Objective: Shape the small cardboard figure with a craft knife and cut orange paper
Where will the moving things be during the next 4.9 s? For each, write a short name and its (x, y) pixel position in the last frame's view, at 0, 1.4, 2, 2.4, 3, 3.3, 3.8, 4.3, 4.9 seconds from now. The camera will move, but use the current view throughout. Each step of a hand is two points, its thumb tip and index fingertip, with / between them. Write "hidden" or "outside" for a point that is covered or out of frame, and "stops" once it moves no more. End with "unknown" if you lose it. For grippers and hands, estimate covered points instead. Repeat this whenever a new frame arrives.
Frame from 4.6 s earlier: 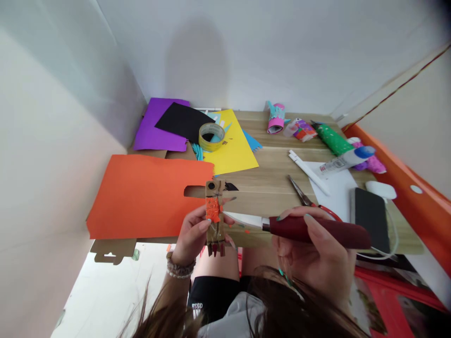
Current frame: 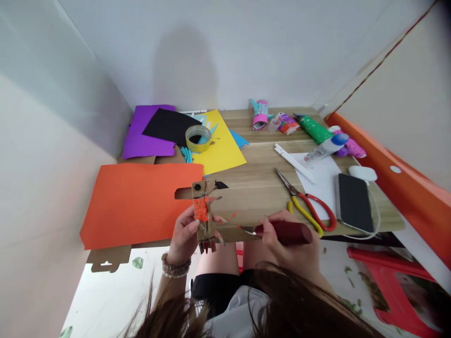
craft knife with dark red handle: (275, 232) (274, 229) (273, 228) (274, 229) (296, 214) (285, 222) (273, 223) (301, 232) (281, 246)
right hand: (259, 220)/(261, 227) (258, 220)/(267, 222) (256, 220)/(266, 221) (258, 220)/(267, 221) (277, 209)/(284, 202) (266, 213)/(274, 217) (255, 217)/(262, 218) (274, 221)/(284, 222) (250, 233)/(262, 231)

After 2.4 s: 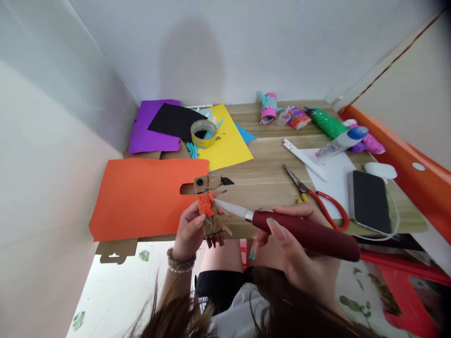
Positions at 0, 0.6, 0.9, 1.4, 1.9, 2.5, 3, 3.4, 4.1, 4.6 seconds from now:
craft knife with dark red handle: (285, 226) (309, 211) (295, 220) (282, 221) (313, 230) (293, 244) (288, 236) (290, 236) (297, 232) (286, 219)
right hand: (268, 217)/(277, 217) (288, 206)/(296, 199) (275, 210)/(283, 214) (263, 214)/(270, 215) (283, 219)/(294, 220) (259, 230)/(272, 229) (260, 223)/(272, 223) (257, 226)/(271, 223) (272, 218)/(281, 217) (268, 210)/(272, 212)

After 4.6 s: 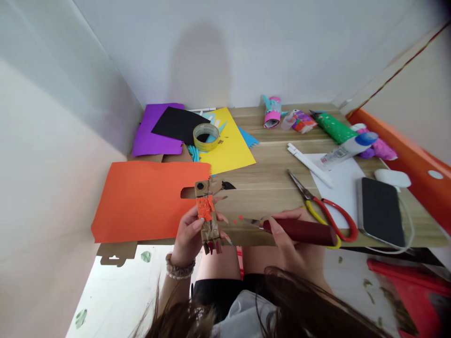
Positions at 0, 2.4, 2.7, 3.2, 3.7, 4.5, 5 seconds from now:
craft knife with dark red handle: (288, 228) (301, 214) (304, 196) (267, 174) (258, 170) (305, 193) (302, 205)
right hand: (269, 217)/(273, 220) (319, 208)/(295, 210) (287, 186)/(291, 186) (251, 172)/(256, 170) (244, 170)/(249, 168) (290, 188)/(289, 192) unknown

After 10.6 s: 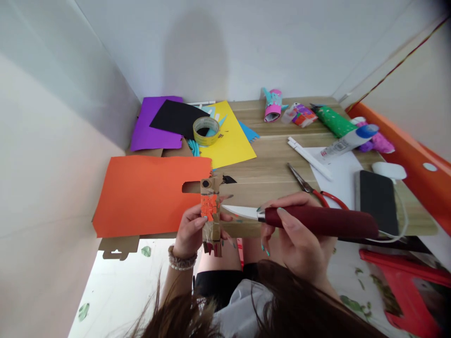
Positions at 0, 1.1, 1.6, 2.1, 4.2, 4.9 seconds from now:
craft knife with dark red handle: (299, 219) (296, 219) (299, 221) (304, 230) hidden (304, 227)
right hand: (274, 207)/(276, 209) (274, 208)/(274, 209) (274, 209)/(276, 210) (275, 217)/(276, 217) unknown

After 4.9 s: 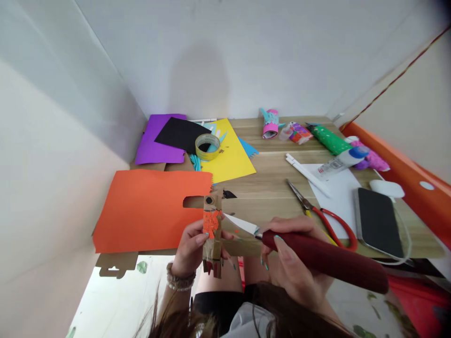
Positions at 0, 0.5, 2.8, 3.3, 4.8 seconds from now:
craft knife with dark red handle: (300, 250) hidden hidden (299, 259) hidden
left hand: (203, 234)/(218, 234) (203, 234)/(219, 231) (202, 238)/(217, 225) (201, 234)/(219, 227) (201, 234)/(216, 231)

